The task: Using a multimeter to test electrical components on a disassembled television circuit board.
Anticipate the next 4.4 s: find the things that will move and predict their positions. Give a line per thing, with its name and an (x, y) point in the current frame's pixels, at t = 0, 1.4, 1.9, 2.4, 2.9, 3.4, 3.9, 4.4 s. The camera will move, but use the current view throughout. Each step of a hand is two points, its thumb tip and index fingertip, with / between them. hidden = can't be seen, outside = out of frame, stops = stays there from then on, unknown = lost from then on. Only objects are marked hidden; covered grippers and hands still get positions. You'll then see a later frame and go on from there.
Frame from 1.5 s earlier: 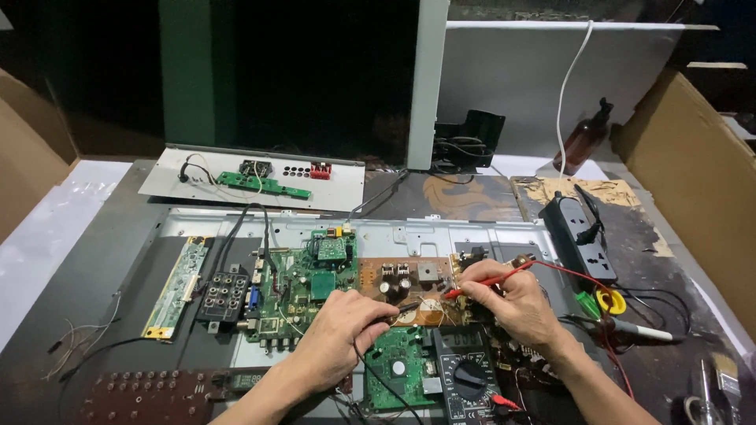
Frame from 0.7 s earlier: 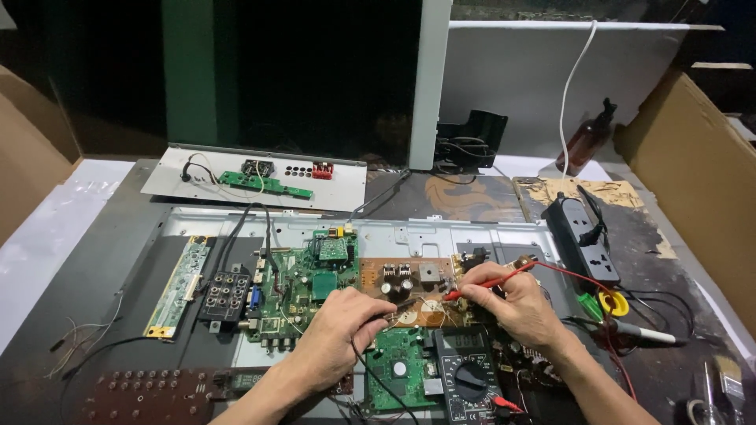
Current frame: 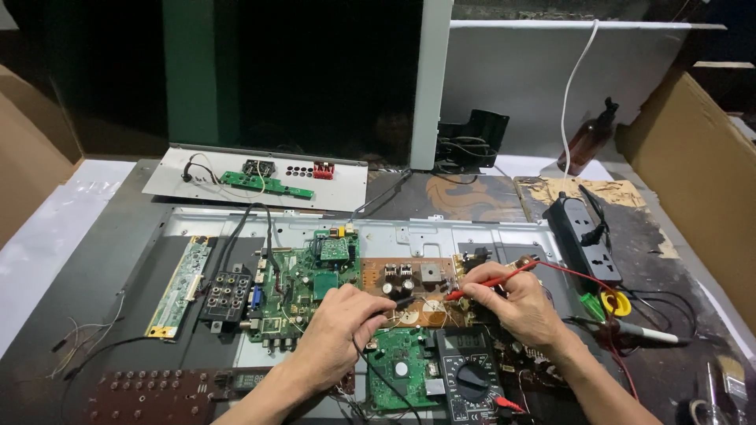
red multimeter probe: (488, 283) (487, 283) (489, 280) (478, 275) (480, 274) (477, 274) (477, 275) (473, 282)
right hand: (467, 288)/(462, 292) (468, 286)/(463, 291) (472, 280)/(465, 286) (485, 263)/(478, 267) (488, 260)/(476, 262) (480, 262)/(478, 273) (479, 264)/(475, 274) (471, 278)/(469, 283)

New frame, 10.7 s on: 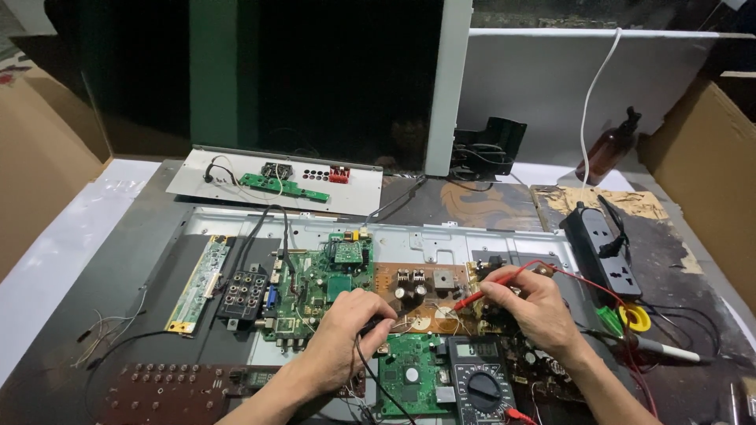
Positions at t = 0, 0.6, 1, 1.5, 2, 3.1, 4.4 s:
right hand: (486, 287)/(481, 288) (485, 288)/(478, 284) (480, 296)/(474, 289) (480, 296)/(472, 291) (481, 291)/(475, 297) (478, 289)/(473, 305) (482, 288)/(477, 300)

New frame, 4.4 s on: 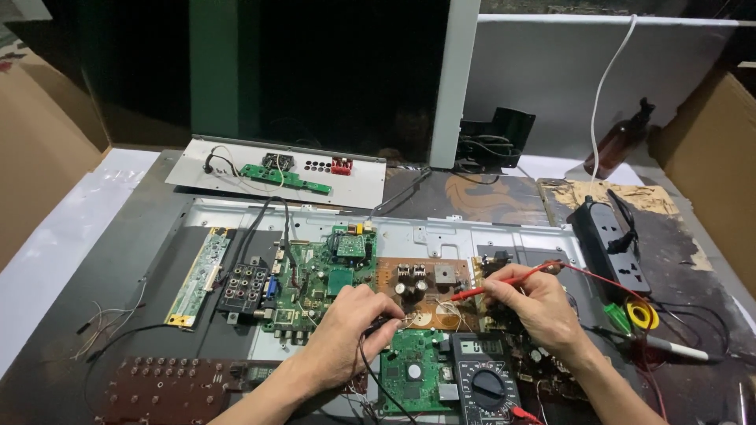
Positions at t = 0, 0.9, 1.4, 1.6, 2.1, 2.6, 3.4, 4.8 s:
left hand: (398, 325)/(398, 322) (386, 319)/(385, 325) (387, 321)/(385, 327) (389, 322)/(386, 326) (384, 318)/(383, 325) (384, 315)/(383, 320) (384, 314)/(383, 320) (395, 318)/(398, 316)

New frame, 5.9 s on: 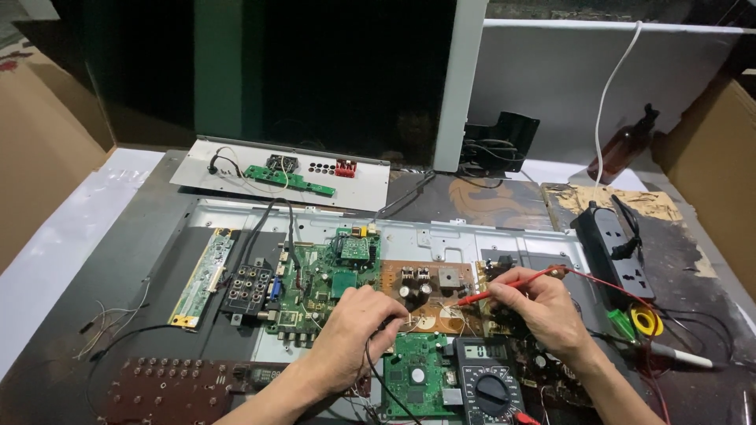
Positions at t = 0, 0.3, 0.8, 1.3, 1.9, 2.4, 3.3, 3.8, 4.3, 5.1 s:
black multimeter probe: (389, 319) (392, 321) (395, 322) (396, 322) (393, 320) (393, 320) (367, 306) (392, 371) stops
left hand: (401, 321)/(403, 322) (403, 324)/(405, 323) (406, 322)/(407, 321) (409, 323)/(410, 322) (408, 322)/(411, 320) (407, 327)/(410, 322) (391, 310)/(389, 308) (403, 379)/(406, 374) stops
right hand: (492, 287)/(487, 295) (492, 286)/(487, 295) (493, 287)/(487, 295) (492, 286)/(487, 295) (494, 287)/(487, 295) (495, 288)/(488, 294) (496, 299)/(488, 300) (486, 309)/(474, 302) (492, 291)/(484, 285) (499, 277)/(491, 278)

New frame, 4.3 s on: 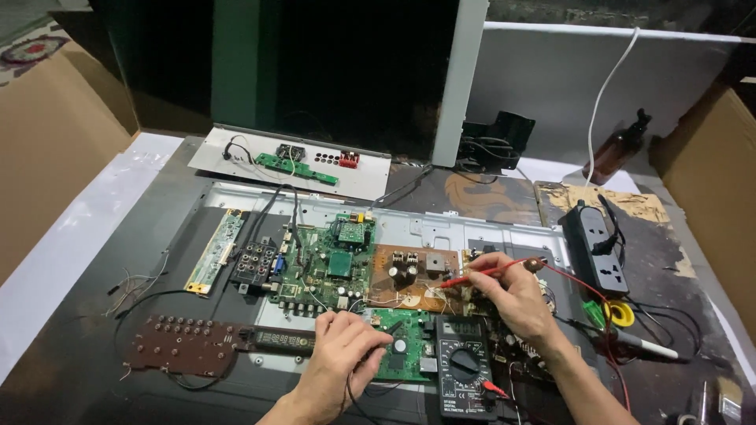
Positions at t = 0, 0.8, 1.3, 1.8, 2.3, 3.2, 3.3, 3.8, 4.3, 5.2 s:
red multimeter probe: (480, 274) (475, 267) (458, 252) (459, 256) stops
black multimeter probe: (379, 339) (380, 338) (381, 338) (383, 340) (390, 334) (394, 333) (393, 333) (393, 331) (389, 325) (387, 321)
left hand: (384, 348)/(388, 343) (385, 347)/(389, 344) (385, 346)/(390, 341) (386, 346)/(391, 341) (397, 340)/(400, 334) (400, 335)/(401, 333) (400, 336)/(401, 333) (400, 334)/(399, 335) (397, 329)/(396, 329) (392, 327)/(393, 327)
right hand: (474, 276)/(468, 271) (482, 264)/(475, 264) (454, 241)/(462, 254) (459, 242)/(458, 253) (456, 242)/(459, 255) (450, 257)/(452, 263) (448, 260)/(451, 266) (446, 262)/(448, 268) stops

